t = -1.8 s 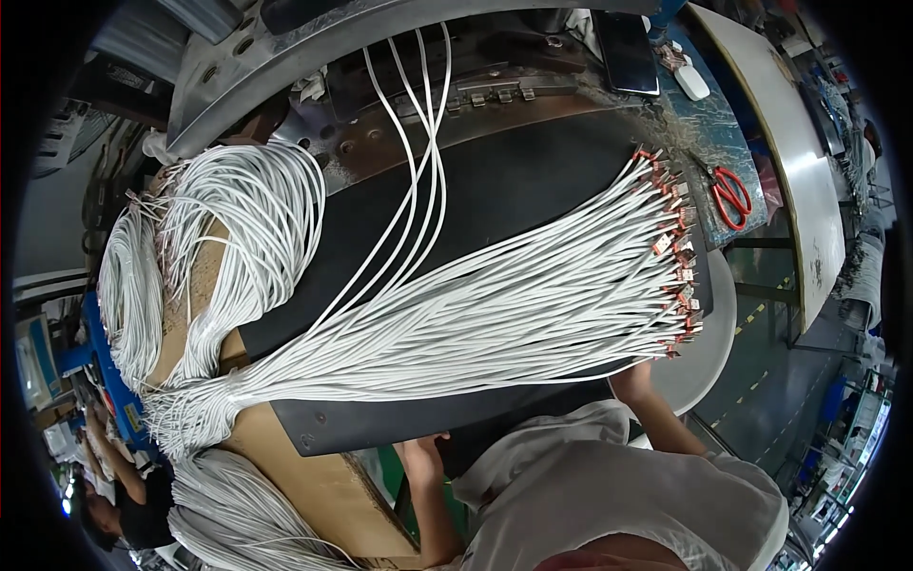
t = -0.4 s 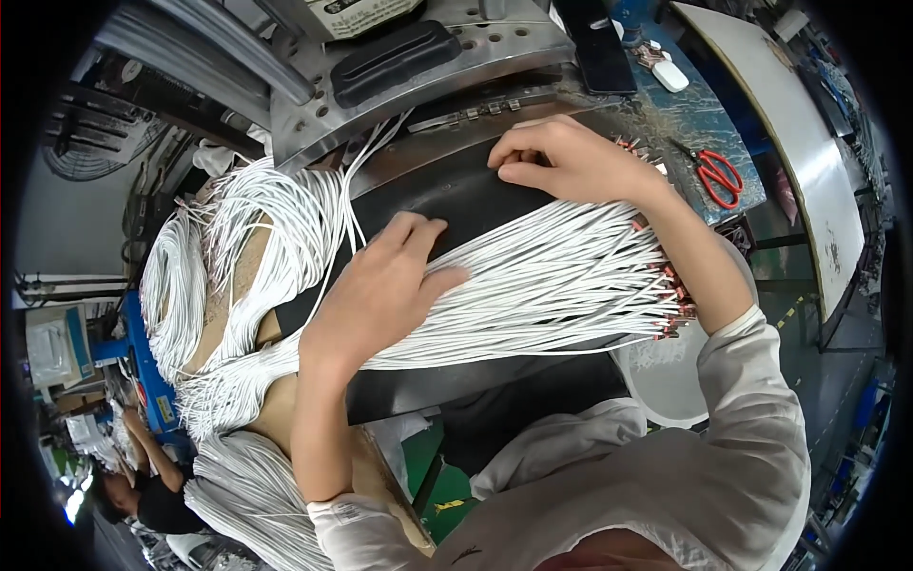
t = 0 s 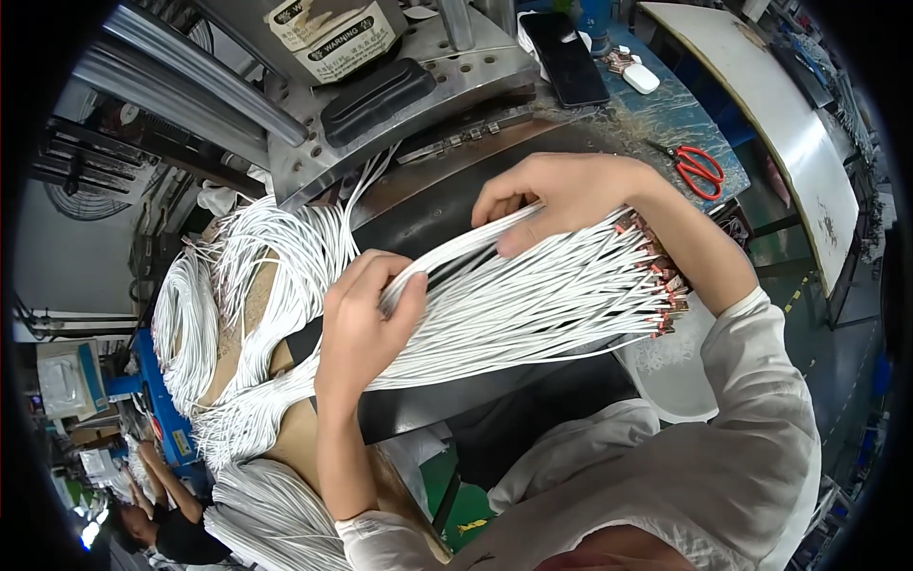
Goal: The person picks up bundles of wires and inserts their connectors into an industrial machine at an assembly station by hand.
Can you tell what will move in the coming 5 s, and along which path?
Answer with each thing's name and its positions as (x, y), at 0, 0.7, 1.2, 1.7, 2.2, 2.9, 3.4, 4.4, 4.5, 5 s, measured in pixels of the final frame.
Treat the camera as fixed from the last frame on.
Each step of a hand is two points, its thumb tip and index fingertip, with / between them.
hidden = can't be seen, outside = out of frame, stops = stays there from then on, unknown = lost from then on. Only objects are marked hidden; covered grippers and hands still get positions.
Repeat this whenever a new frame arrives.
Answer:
metal connector jig bar: (459, 138) (459, 138) (459, 138) (452, 140) (472, 169) (462, 162) (470, 179) (472, 197) (474, 195) (498, 178)
small bunch of white cables: (456, 248) (432, 216) (547, 202) (488, 308) (504, 306) (509, 303) (516, 301) (519, 296) (525, 287) (531, 256)
left hand: (425, 282)/(413, 276) (372, 265)/(372, 264) (476, 248)/(480, 253) (514, 205)/(527, 208) (505, 231)/(506, 221) (497, 216)/(498, 215) (502, 222)/(488, 233) (494, 221)/(498, 230) (482, 219)/(481, 230) (413, 144)/(405, 107)
right hand: (508, 223)/(499, 206) (537, 221)/(532, 205) (639, 136)/(641, 144) (497, 156)/(487, 132) (504, 179)/(513, 172) (497, 168)/(494, 182) (507, 204)/(495, 187) (507, 213)/(492, 189) (508, 204)/(490, 180) (433, 66)/(423, 41)

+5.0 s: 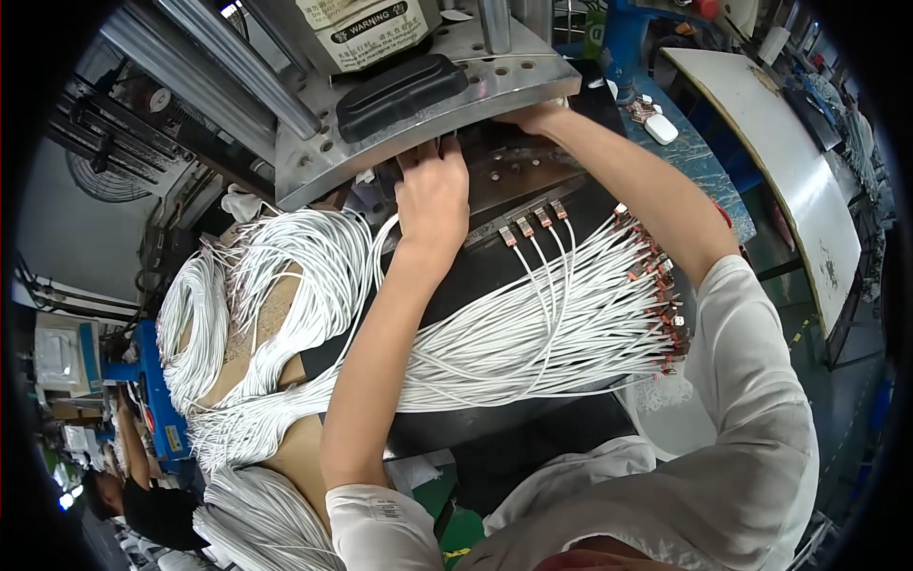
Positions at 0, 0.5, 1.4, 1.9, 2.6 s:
metal connector jig bar: (525, 214) (525, 214) (474, 197) hidden hidden
small bunch of white cables: (385, 236) (404, 283) hidden hidden hidden
small bunch of white cables: (551, 293) (551, 293) (508, 243) (454, 237) (371, 248)
left hand: (446, 176)/(443, 139) (415, 293)/(405, 290) (569, 273)/(532, 266) (472, 179)/(453, 188) (434, 469)/(462, 458)
right hand: (471, 100)/(463, 75) (531, 148)/(531, 131) (516, 183)/(502, 176) (479, 99)/(468, 73) (609, 417)/(580, 409)

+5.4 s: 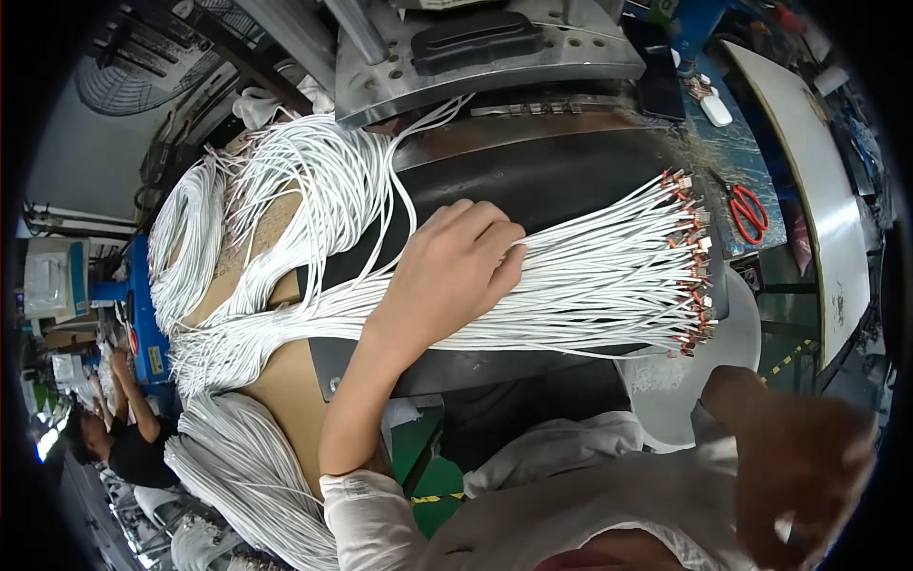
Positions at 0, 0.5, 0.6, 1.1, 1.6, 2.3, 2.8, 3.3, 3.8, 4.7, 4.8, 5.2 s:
metal connector jig bar: (531, 108) (531, 108) (531, 108) (531, 108) (532, 112) (528, 124) (546, 121) (544, 144) (547, 162) (567, 150) stops
small bunch of white cables: (398, 164) (398, 164) (398, 164) (398, 164) (398, 164) (398, 164) (398, 164) (398, 164) (398, 164) (407, 149) (402, 149) (266, 159)
small bunch of white cables: hidden (532, 188) (506, 161) (620, 238) (544, 266) (552, 274) (546, 283) (557, 285) (564, 284) (578, 238) stops
left hand: (521, 250)/(516, 239) (487, 200)/(478, 190) (459, 189)/(452, 184) (672, 174)/(674, 181) (564, 191)/(565, 178) (575, 190)/(568, 178) (561, 191)/(562, 201) (562, 185)/(563, 196) (567, 206)/(565, 211) (493, 90)/(495, 62) (499, 104)/(498, 86) (263, 169)/(240, 161)

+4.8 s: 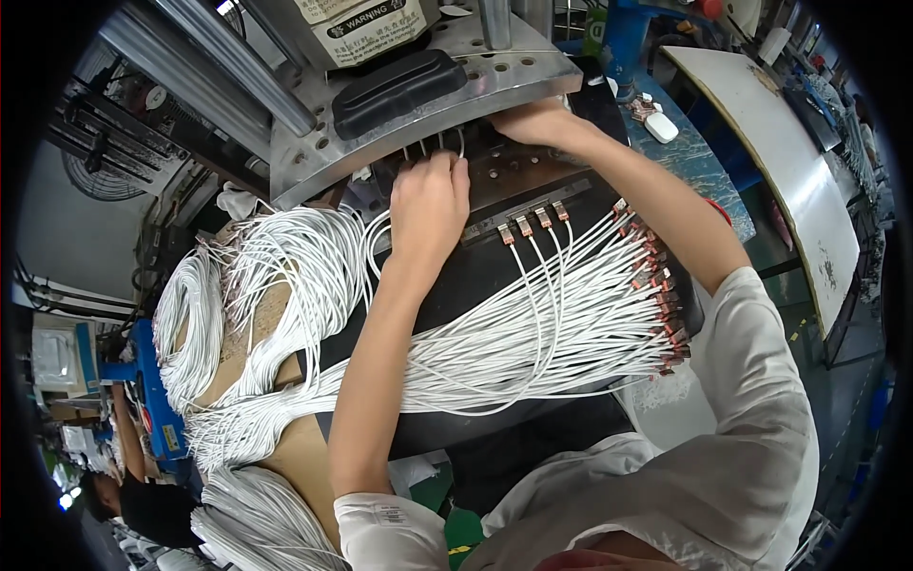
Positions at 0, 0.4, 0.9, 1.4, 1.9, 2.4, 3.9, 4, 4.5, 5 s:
small bunch of white cables: (379, 228) (259, 243) hidden hidden hidden hidden hidden hidden hidden hidden
small bunch of white cables: (548, 293) (548, 293) (533, 259) (464, 223) (465, 238) stops
thick looped bundle of white cables: (317, 271) (317, 271) (317, 271) (317, 271) (317, 271) (317, 271) (303, 292) (299, 307) (56, 401) hidden
left hand: (461, 179)/(458, 161) (257, 264)/(235, 255) (583, 289)/(556, 267) (486, 152)/(471, 166) (476, 165)/(454, 168) (459, 464)/(488, 460) (297, 392)/(267, 365) (272, 411)/(244, 397) unknown
right hand: (484, 104)/(485, 95) (540, 166)/(544, 153) (572, 205)/(563, 187) (486, 96)/(473, 71) (487, 110)/(480, 85) (608, 440)/(590, 444) (303, 382)/(284, 300) (321, 366)/(316, 286) (334, 361)/(298, 341) (309, 382)/(289, 352)

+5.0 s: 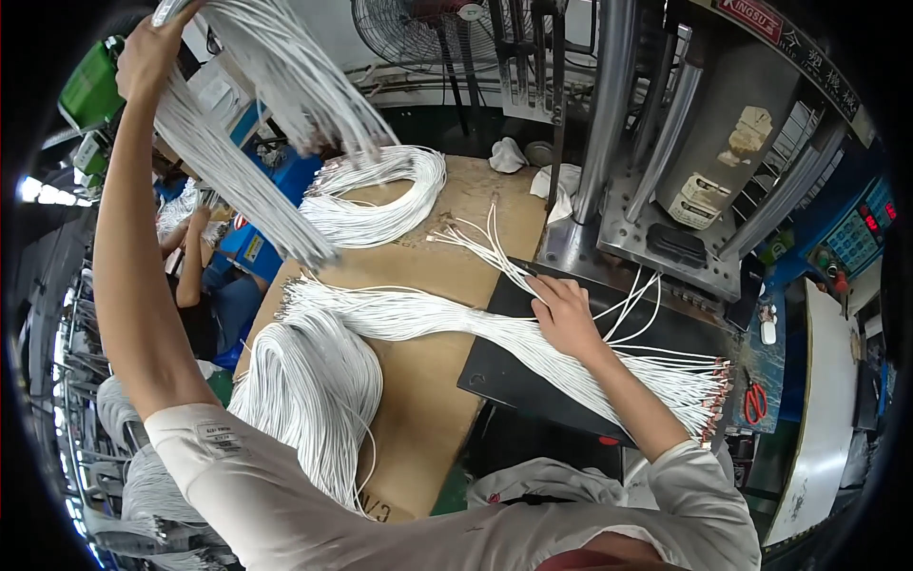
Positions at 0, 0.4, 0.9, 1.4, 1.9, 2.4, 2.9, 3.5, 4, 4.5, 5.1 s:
small bunch of white cables: (636, 307) (636, 307) (636, 307) (636, 307) (602, 242) (614, 254) stops
small bunch of white cables: hidden hidden hidden hidden hidden hidden (678, 321) (694, 311) (721, 354) (664, 360) (664, 361)
thick looped bundle of white cables: (235, 86) (374, 164) (395, 164) (389, 176) stops
large fanned bundle of white cables: (542, 350) (542, 350) (542, 350) (606, 372) (614, 358) (634, 367) stops
left hand: (208, 0)/(172, 29) (424, 176)/(386, 152) (437, 189)/(410, 150) (584, 257)/(571, 256) (607, 274)/(616, 266) (618, 353)/(621, 341) (618, 304)/(618, 295) (640, 304)/(638, 300) (723, 355)/(719, 364) (683, 328)/(682, 331) (681, 332)/(677, 329)
right hand: (534, 305)/(533, 278) (535, 300)/(534, 276) (540, 292)/(546, 260) (652, 406)/(658, 339) (694, 417)/(697, 354) (688, 354)/(699, 351) (699, 357)/(700, 346) (731, 331)/(726, 329) (755, 324)/(740, 317) (688, 304)/(702, 293) (691, 305)/(681, 305)

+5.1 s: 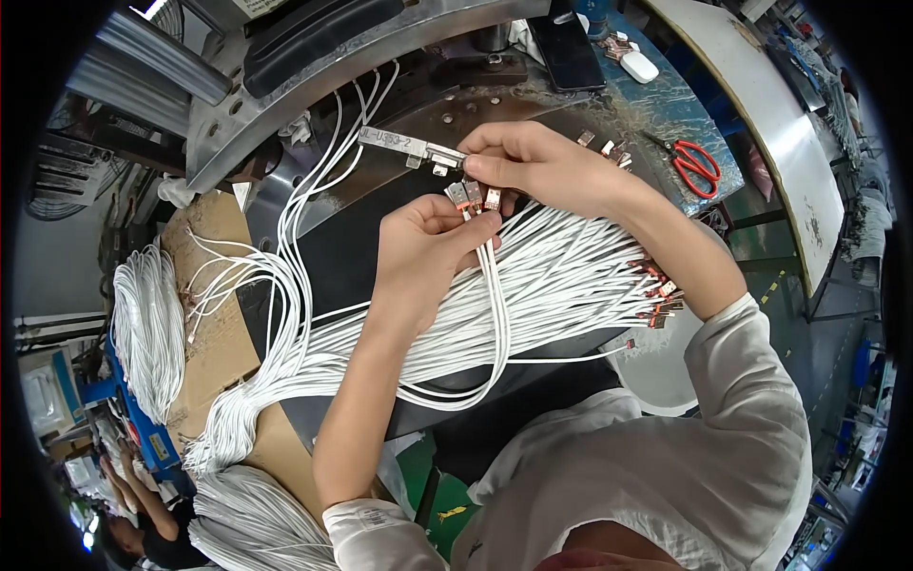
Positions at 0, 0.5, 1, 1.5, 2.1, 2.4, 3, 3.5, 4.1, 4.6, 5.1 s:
metal connector jig bar: (425, 148) (440, 165) (451, 178) (457, 186) (484, 180) (484, 180) (478, 182) hidden hidden hidden hidden
metal connector jig bar: hidden hidden hidden hidden hidden (440, 127) (465, 121) stops
small bunch of white cables: (295, 207) (295, 207) (295, 207) (295, 207) (299, 219) (354, 252) (262, 273) stops
small bunch of white cables: (495, 300) (499, 302) (507, 301) (513, 289) (525, 270) (525, 270) (525, 249) (419, 132) (393, 213) (393, 201) (393, 201)
left hand: (492, 219)/(481, 218) (480, 217)/(484, 220) (473, 213)/(479, 209) (463, 216)/(469, 218) (379, 112)/(373, 83) (352, 262)/(350, 260) (533, 292)/(506, 253) (466, 140)/(446, 155) (415, 124)/(387, 137) (434, 486)/(472, 445) (404, 420)/(414, 414)
right hand: (466, 164)/(459, 174) (482, 189)/(469, 176) (493, 207)/(476, 180) (496, 199)/(479, 175) (411, 41)/(406, 23) (498, 92)/(495, 70) (555, 147)/(547, 136) (428, 55)/(422, 38) (389, 55)/(380, 33) (617, 455)/(573, 449) (619, 330)/(588, 322)

